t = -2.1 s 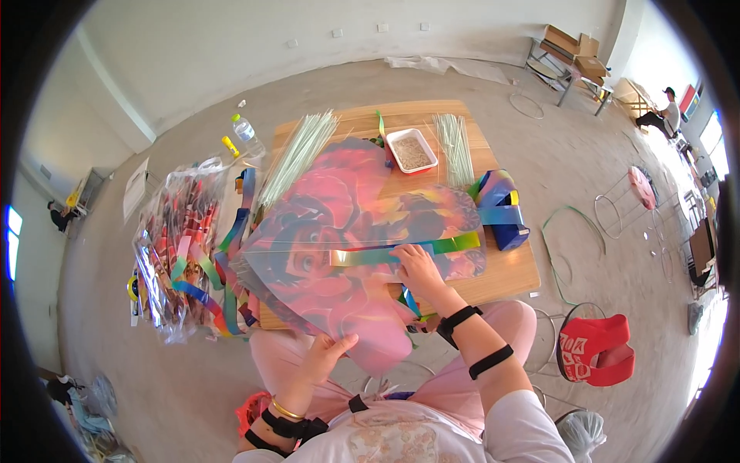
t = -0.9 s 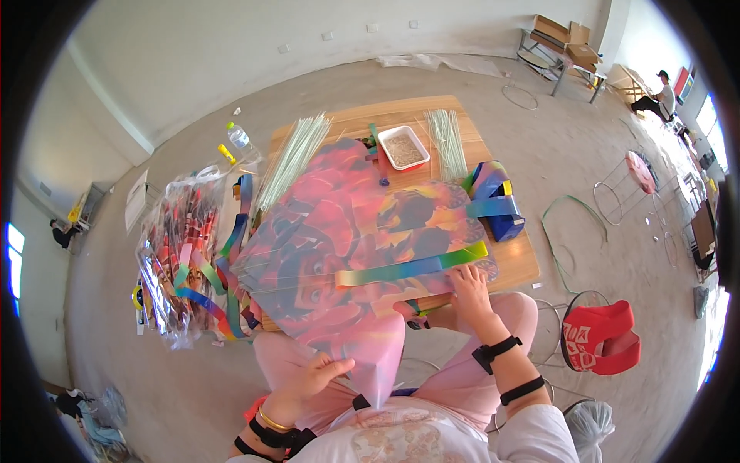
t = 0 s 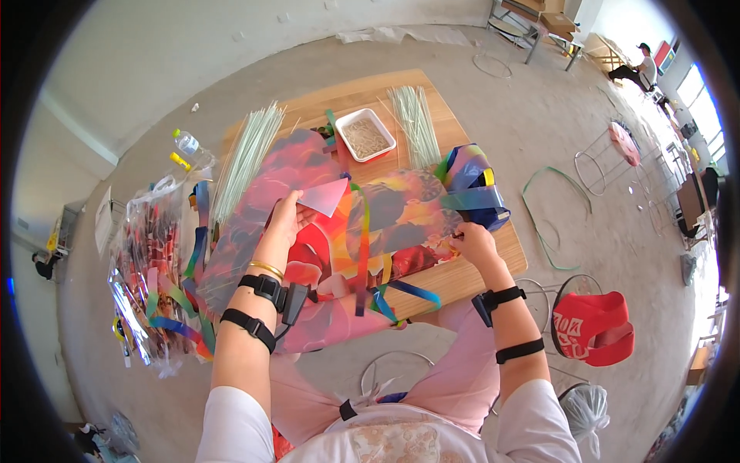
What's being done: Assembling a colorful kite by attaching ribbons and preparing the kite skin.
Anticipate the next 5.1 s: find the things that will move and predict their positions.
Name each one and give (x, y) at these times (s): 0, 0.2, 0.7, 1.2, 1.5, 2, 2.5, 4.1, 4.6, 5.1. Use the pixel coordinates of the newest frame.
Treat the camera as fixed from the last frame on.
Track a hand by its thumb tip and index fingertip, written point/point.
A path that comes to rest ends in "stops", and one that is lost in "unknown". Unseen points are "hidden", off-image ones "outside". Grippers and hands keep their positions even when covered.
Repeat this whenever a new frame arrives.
printed red and pink kite skin: (330, 237) (333, 236) (329, 241) (329, 236) (328, 237) (325, 237) (322, 235) (303, 245) (299, 243) (306, 241)
left hand: (301, 191)/(308, 196) (304, 198)/(312, 202) (362, 304)/(354, 271) (364, 303)/(353, 269) (364, 302)/(352, 268) (361, 296)/(349, 263) unknown
right hand: (452, 242)/(460, 237) (449, 243)/(458, 238) (447, 242)/(457, 238) (457, 243)/(463, 228) (423, 282)/(428, 249) (416, 276)/(427, 243) (395, 291)/(401, 255) (390, 264)/(393, 237) unknown

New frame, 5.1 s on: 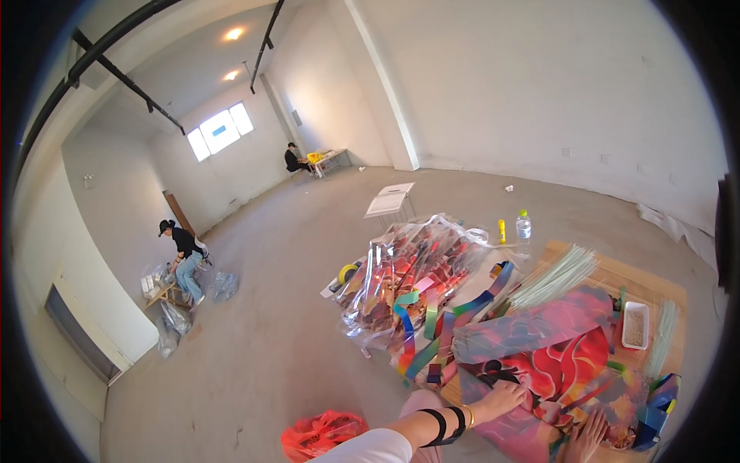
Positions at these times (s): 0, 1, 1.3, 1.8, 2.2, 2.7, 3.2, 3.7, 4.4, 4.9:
rainbow ribbon tail: (594, 391) (594, 391) (594, 391) (594, 391) (594, 391) (594, 391) (594, 391) (594, 391) (600, 398) (621, 388)
left hand: (513, 401)/(522, 391) (500, 406)/(516, 397) (482, 422)/(505, 407) (516, 435)/(530, 410) stops

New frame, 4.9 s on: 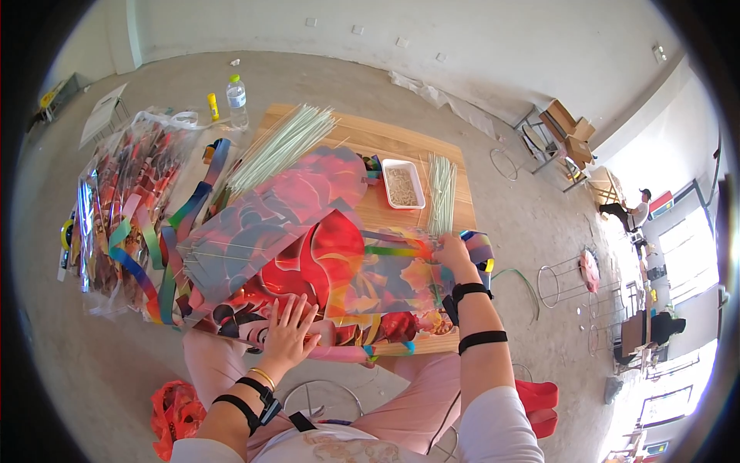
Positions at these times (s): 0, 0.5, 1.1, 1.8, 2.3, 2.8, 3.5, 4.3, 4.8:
rainbow ribbon tail: (410, 251) (412, 253) (405, 244) (404, 250) (408, 240) (338, 257) (344, 258) (350, 247) (296, 272)
right hand: (432, 253)/(439, 240) (413, 259)/(416, 251) (433, 240)/(434, 235) (411, 226)/(414, 230) (470, 213)/(460, 208) (279, 290)/(280, 262) (303, 299)/(302, 279) (304, 267)/(307, 259) (249, 307)/(245, 296)

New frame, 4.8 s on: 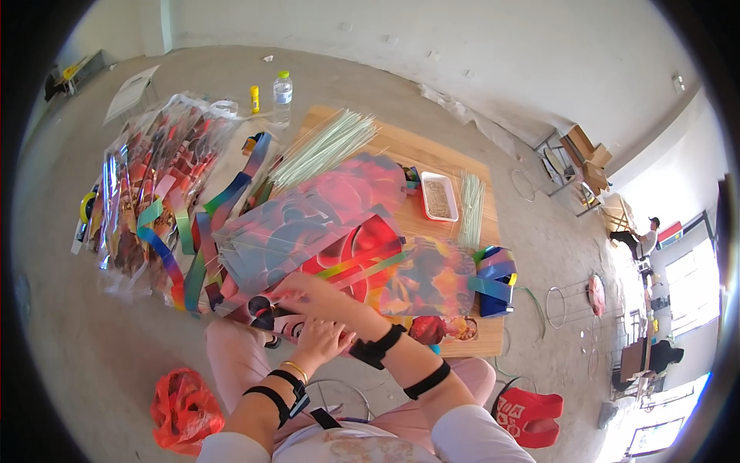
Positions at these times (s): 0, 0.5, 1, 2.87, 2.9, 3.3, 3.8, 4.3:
printed red and pink kite skin: (345, 255) (348, 251) (339, 254) (347, 272) (347, 272) (347, 272) (347, 260) (347, 258)
right hand: (290, 300)/(287, 288) (339, 266)/(340, 249) (371, 234)/(365, 211) (390, 322)/(387, 314) (390, 322)/(387, 314) (388, 319)/(390, 315) (401, 256)/(401, 249) (393, 278)/(395, 261)

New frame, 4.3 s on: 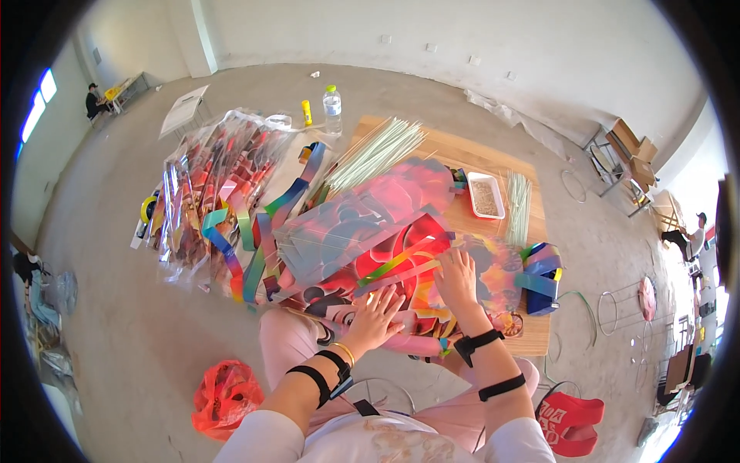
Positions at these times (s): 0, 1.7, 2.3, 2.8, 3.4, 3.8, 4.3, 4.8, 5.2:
printed red and pink kite skin: (395, 255) (404, 259) (404, 264) (399, 256) (398, 251) (389, 249) (386, 266) (394, 278) (401, 288)
left hand: (402, 326)/(403, 295) (322, 309)/(309, 287) (317, 310)/(301, 284) (317, 303)/(312, 284) (331, 306)/(330, 294) (332, 310)/(337, 299) (315, 310)/(318, 305) (316, 321)/(320, 313) (317, 319)/(323, 311)
right hand: (439, 273)/(440, 256) (460, 338)/(467, 322) (475, 346)/(483, 332) (449, 336)/(455, 321) (369, 284)/(359, 263) (391, 269)/(378, 260) (434, 328)/(435, 323) (450, 373)/(462, 348) (452, 354)/(469, 338)

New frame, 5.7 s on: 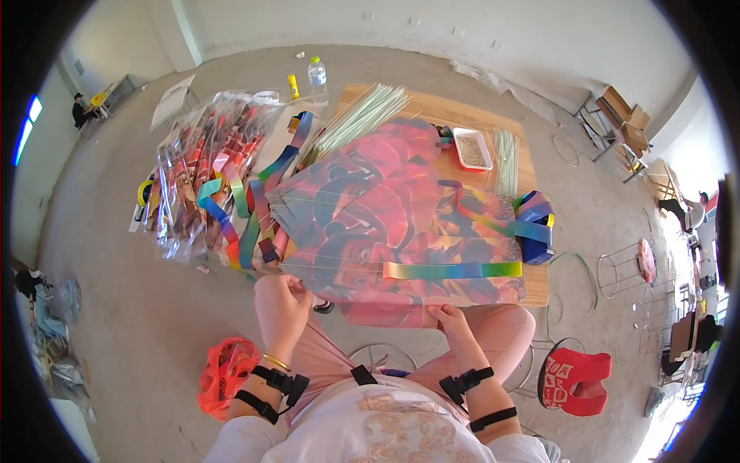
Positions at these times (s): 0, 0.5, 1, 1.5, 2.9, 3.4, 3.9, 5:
printed red and pink kite skin: (387, 249) (393, 249) (397, 240) (393, 235) (385, 228) stops
rainbow ribbon tail: (453, 271) (453, 271) (453, 271) (453, 271) (434, 236) (441, 242) (442, 242) (553, 252)
left hand: (304, 294)/(297, 280) (322, 277)/(329, 277) (326, 255)/(332, 254) (322, 203)/(332, 202) (317, 253)/(315, 250) (316, 256)/(310, 253) (318, 246)/(308, 238) (306, 247)/(297, 238)
right hand: (430, 307)/(428, 310) (430, 311)/(425, 311) (424, 309)/(422, 306) (418, 292)/(415, 292) (400, 250)/(405, 242) (405, 234)/(399, 221) (387, 242)/(390, 225) (483, 320)/(479, 317)

